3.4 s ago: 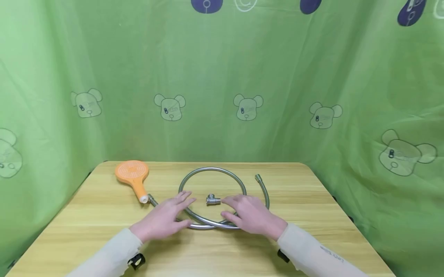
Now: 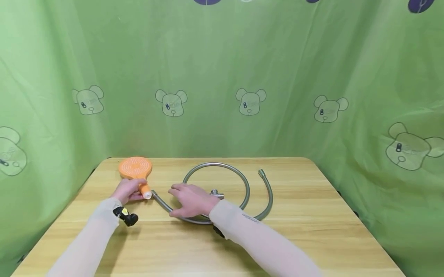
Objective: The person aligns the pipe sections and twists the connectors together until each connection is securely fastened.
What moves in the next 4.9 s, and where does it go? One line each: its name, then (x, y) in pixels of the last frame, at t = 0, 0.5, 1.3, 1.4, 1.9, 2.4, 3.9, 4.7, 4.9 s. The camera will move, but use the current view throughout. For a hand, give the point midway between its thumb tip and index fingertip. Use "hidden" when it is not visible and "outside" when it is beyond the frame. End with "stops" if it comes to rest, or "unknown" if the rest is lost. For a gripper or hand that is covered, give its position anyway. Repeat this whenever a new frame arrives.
orange shower head: (137, 172) (137, 172) (136, 173) (136, 173) (136, 173) (136, 173) (129, 173) (125, 166) (122, 165)
left hand: (158, 183) (157, 182) (158, 183) (159, 184) (160, 184) (159, 184) (152, 181) (146, 173) (145, 171)
right hand: (181, 201) (178, 201) (174, 203) (174, 203) (176, 204) (174, 205) (172, 208) (171, 206) (172, 204)

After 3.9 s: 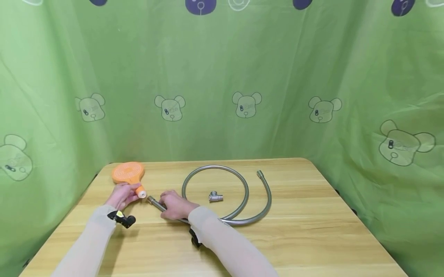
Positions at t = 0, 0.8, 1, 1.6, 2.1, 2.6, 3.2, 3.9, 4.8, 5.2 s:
orange shower head: (130, 176) (126, 170) (123, 169) (120, 165) (122, 165) (122, 164) (123, 163) (120, 160) (121, 157) (119, 156)
left hand: (153, 184) (147, 176) (146, 174) (143, 171) (145, 171) (145, 171) (145, 170) (145, 168) stops
right hand: (172, 210) (171, 208) (172, 206) (171, 198) (168, 193) stops

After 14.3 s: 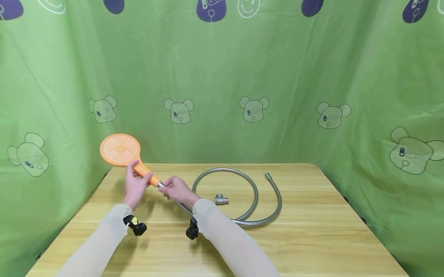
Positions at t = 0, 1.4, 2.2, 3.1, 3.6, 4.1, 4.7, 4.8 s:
orange shower head: (124, 155) (125, 154) (125, 153) (126, 155) (128, 158) (129, 162) (131, 168) (131, 168)
right hand: (173, 188) (174, 187) (174, 187) (173, 189) (176, 189) (179, 188) (188, 186) (190, 186)

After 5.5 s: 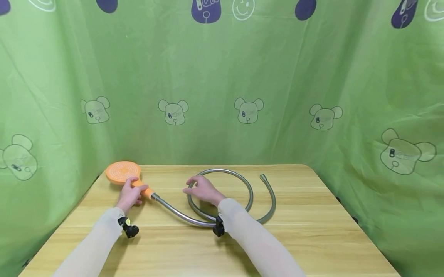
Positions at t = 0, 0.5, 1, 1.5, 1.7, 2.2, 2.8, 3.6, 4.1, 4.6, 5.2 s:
left hand: (155, 181) (156, 183) (157, 184) (156, 184) (153, 182) (152, 174) (167, 167) (194, 173) (203, 178) (210, 182) (222, 192)
right hand: (196, 186) (200, 187) (202, 186) (208, 184) (212, 183) (219, 180) (233, 175) (251, 175) (264, 177) (275, 182) (276, 182)

